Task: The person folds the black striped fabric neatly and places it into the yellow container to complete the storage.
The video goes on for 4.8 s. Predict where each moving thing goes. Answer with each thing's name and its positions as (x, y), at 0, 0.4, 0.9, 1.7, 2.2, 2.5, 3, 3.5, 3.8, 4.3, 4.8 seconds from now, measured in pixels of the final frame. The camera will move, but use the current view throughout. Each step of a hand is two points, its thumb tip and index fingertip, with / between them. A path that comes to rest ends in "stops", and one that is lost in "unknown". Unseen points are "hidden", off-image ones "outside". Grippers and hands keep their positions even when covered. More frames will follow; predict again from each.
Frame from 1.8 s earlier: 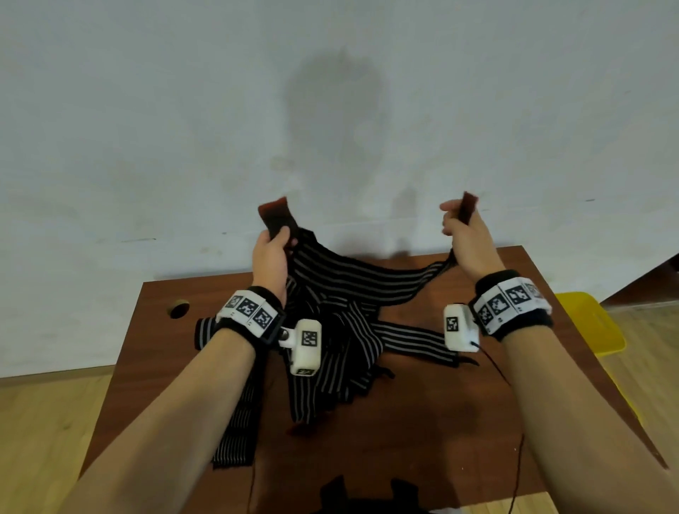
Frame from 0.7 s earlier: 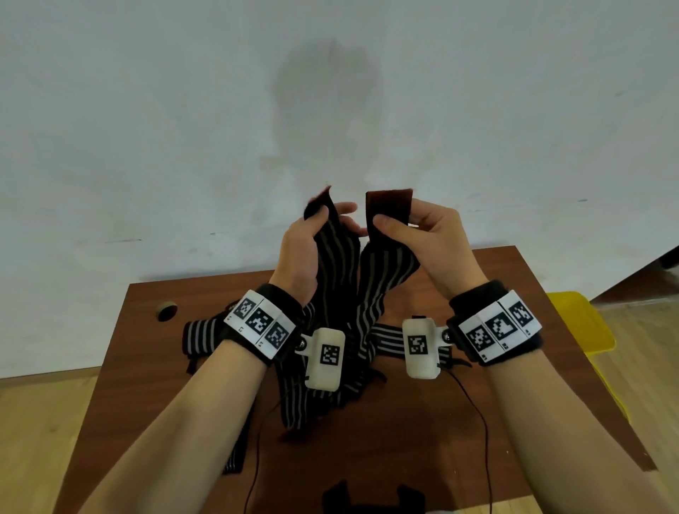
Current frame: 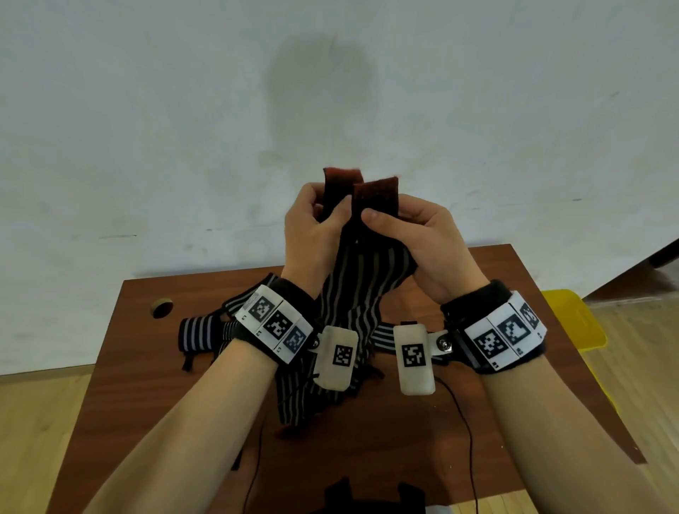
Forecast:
black striped wrap with red tabs: (355, 286) (359, 286) (378, 263) (358, 274) (349, 297) (353, 297) (348, 349) (373, 376) (354, 358) stops
black striped wrap with velcro patch: hidden hidden hidden hidden hidden hidden (342, 308) (342, 308) (342, 308) (359, 304) (378, 283)
left hand: (350, 198)/(344, 196) (349, 190)/(361, 194) (369, 312)/(372, 291) (345, 314)/(357, 326) (339, 248)/(346, 248) (351, 257)/(355, 251) (246, 328)/(242, 334) (292, 420)/(285, 416) (277, 401)/(262, 405) (346, 352)/(334, 329) (311, 333)/(309, 331)
right hand: (371, 218)/(363, 204) (376, 198)/(372, 190) (407, 148)/(400, 149) (379, 184)/(375, 183) (356, 238)/(349, 237) (349, 261)/(353, 251) (397, 373)/(406, 361) (411, 374)/(414, 351) (338, 354)/(357, 322) (361, 293)/(351, 289) (399, 266)/(383, 257)

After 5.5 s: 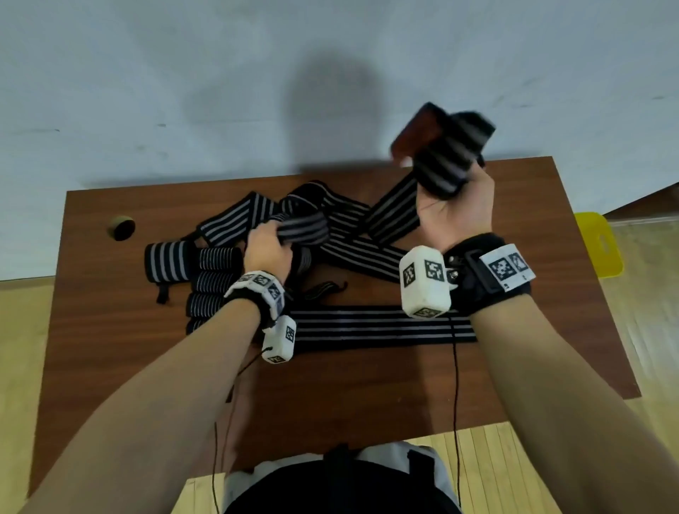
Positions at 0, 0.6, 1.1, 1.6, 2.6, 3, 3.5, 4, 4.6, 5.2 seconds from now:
black striped wrap with velcro patch: (440, 164) (370, 237) (393, 264) (381, 281) (378, 353) (379, 352) (394, 337) (383, 327) (379, 327) (392, 325)
tangled pile of striped wraps: (302, 225) (300, 243) stops
left hand: (293, 243)/(282, 228) (333, 262)/(346, 255) (256, 308)/(266, 309) (251, 289)/(255, 284) (256, 332)/(254, 314) (257, 334)/(255, 318) (251, 334)/(251, 319) (250, 327)/(251, 320) (263, 323)/(261, 318) (284, 319)/(284, 317)
right hand: (445, 159)/(438, 142) (402, 215)/(397, 196) (475, 226)/(466, 222) (492, 267)/(480, 253) (474, 338)/(467, 321) (473, 338)/(485, 327) (505, 333)/(491, 309) (480, 323)/(490, 304) (420, 302)/(417, 293) (291, 334)/(283, 306)

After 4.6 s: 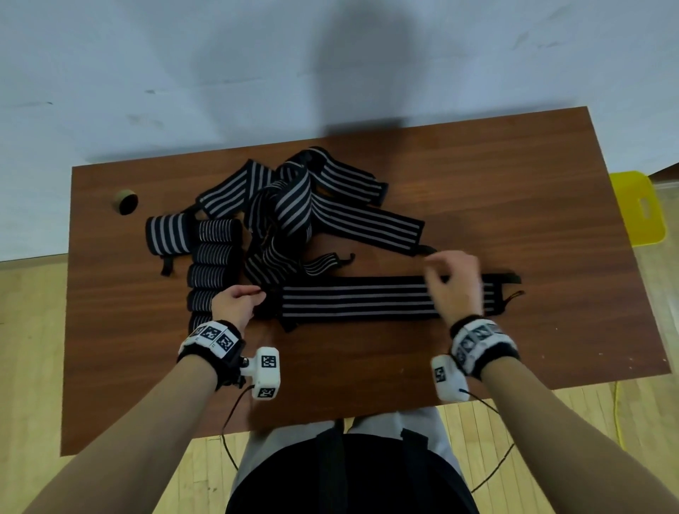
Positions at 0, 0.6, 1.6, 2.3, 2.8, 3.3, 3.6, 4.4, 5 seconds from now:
black striped wrap with velcro patch: (382, 299) (392, 296) (331, 289) (351, 249) (331, 212) (331, 190) (338, 190) (354, 198) (336, 215)
left hand: (264, 295)/(261, 289) (281, 290)/(280, 288) (306, 279)/(313, 252) (249, 133)/(325, 156) (257, 99)/(311, 93) (230, 13)/(335, 80) (260, 38)/(311, 62) (215, 70)/(239, 97) (282, 90)/(308, 92)
right hand: (424, 272)/(421, 263) (289, 305)/(281, 277) (298, 236)/(299, 231) (343, 146)/(347, 137) (360, 111)/(354, 83) (374, 74)/(344, 65) (367, 76)/(336, 71) (495, 60)/(486, 111) (318, 134)/(357, 158)

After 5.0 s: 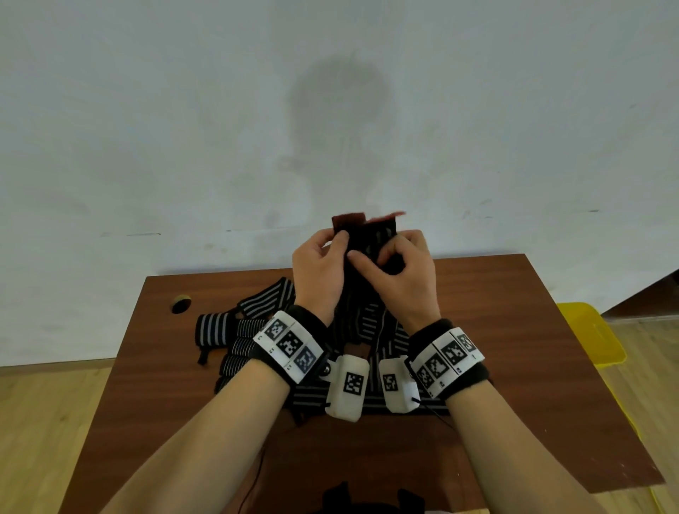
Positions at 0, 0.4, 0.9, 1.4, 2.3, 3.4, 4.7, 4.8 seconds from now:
black striped wrap with velcro patch: (364, 291) (363, 288) (338, 271) (356, 290) (353, 295) (351, 301) (357, 263) (355, 262)
left hand: (341, 232)/(352, 233) (344, 222)/(355, 228) (309, 223)/(324, 225) (334, 239)/(345, 234) (337, 247)/(355, 245) (338, 244)/(349, 244) (343, 185)/(336, 188) (341, 187)/(335, 190)
right hand: (359, 250)/(376, 262) (374, 237)/(377, 223) (335, 293)/(330, 279) (366, 236)/(360, 243) (366, 242)/(370, 252) (358, 247)/(370, 244) (354, 311)/(355, 293) (353, 309)/(357, 284)

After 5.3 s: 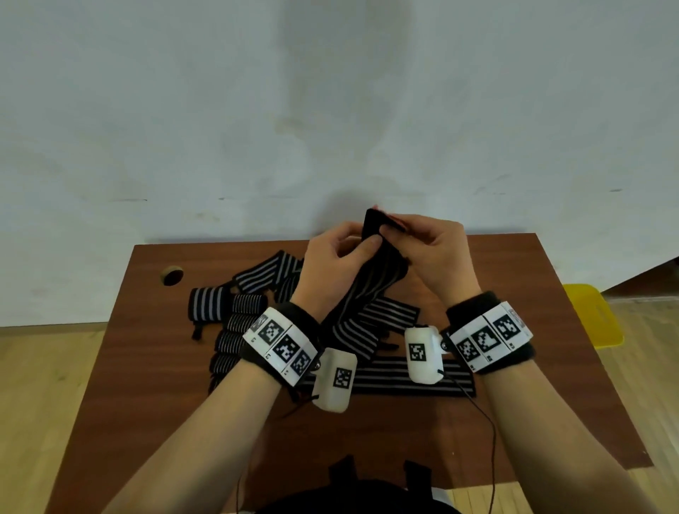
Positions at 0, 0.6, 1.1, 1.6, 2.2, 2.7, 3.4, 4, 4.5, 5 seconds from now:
black striped wrap with velcro patch: (369, 281) (363, 288) (361, 286) (362, 286) (370, 281) (366, 280) (360, 259) (362, 270) (358, 294) (358, 285)
left hand: (375, 239)/(375, 235) (351, 243)/(369, 240) (362, 247)/(361, 234) (366, 244)/(367, 247) (369, 258)/(364, 253) (357, 239)/(363, 237) (348, 233)/(332, 203) (357, 254)/(348, 227) (353, 239)/(360, 267) (358, 261)/(355, 253)
right hand: (386, 230)/(381, 213) (376, 258)/(372, 243) (374, 258)/(368, 240) (375, 261)/(371, 245) (378, 267)/(381, 247) (377, 260)/(375, 250) (361, 284)/(356, 278) (373, 256)/(382, 226) (368, 276)/(376, 263) (373, 260)/(365, 256)

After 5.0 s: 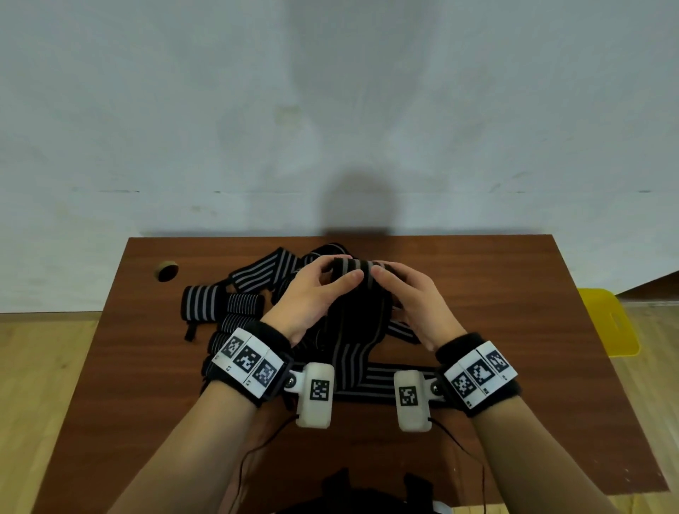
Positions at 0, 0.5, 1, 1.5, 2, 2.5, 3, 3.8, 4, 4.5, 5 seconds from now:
black striped wrap with velcro patch: (358, 297) (361, 298) (362, 308) (365, 297) (364, 295) (363, 297) (361, 312) (362, 302) (359, 304) (357, 310) (355, 312)
left hand: (358, 271)/(355, 259) (345, 252)/(362, 273) (360, 275)/(363, 279) (369, 292)/(355, 265) (369, 298)/(357, 263) (346, 260)/(374, 280) (363, 277)/(370, 287) (363, 302)/(354, 282) (338, 271)/(364, 288) (358, 296)/(353, 285) (349, 295)/(349, 294)
right hand: (375, 270)/(367, 264) (367, 290)/(370, 258) (375, 305)/(375, 281) (384, 264)/(361, 275) (371, 272)/(366, 278) (371, 291)/(367, 273) (372, 309)/(363, 283) (366, 299)/(374, 270) (366, 310)/(371, 277) (374, 290)/(369, 286) (363, 322)/(366, 291)

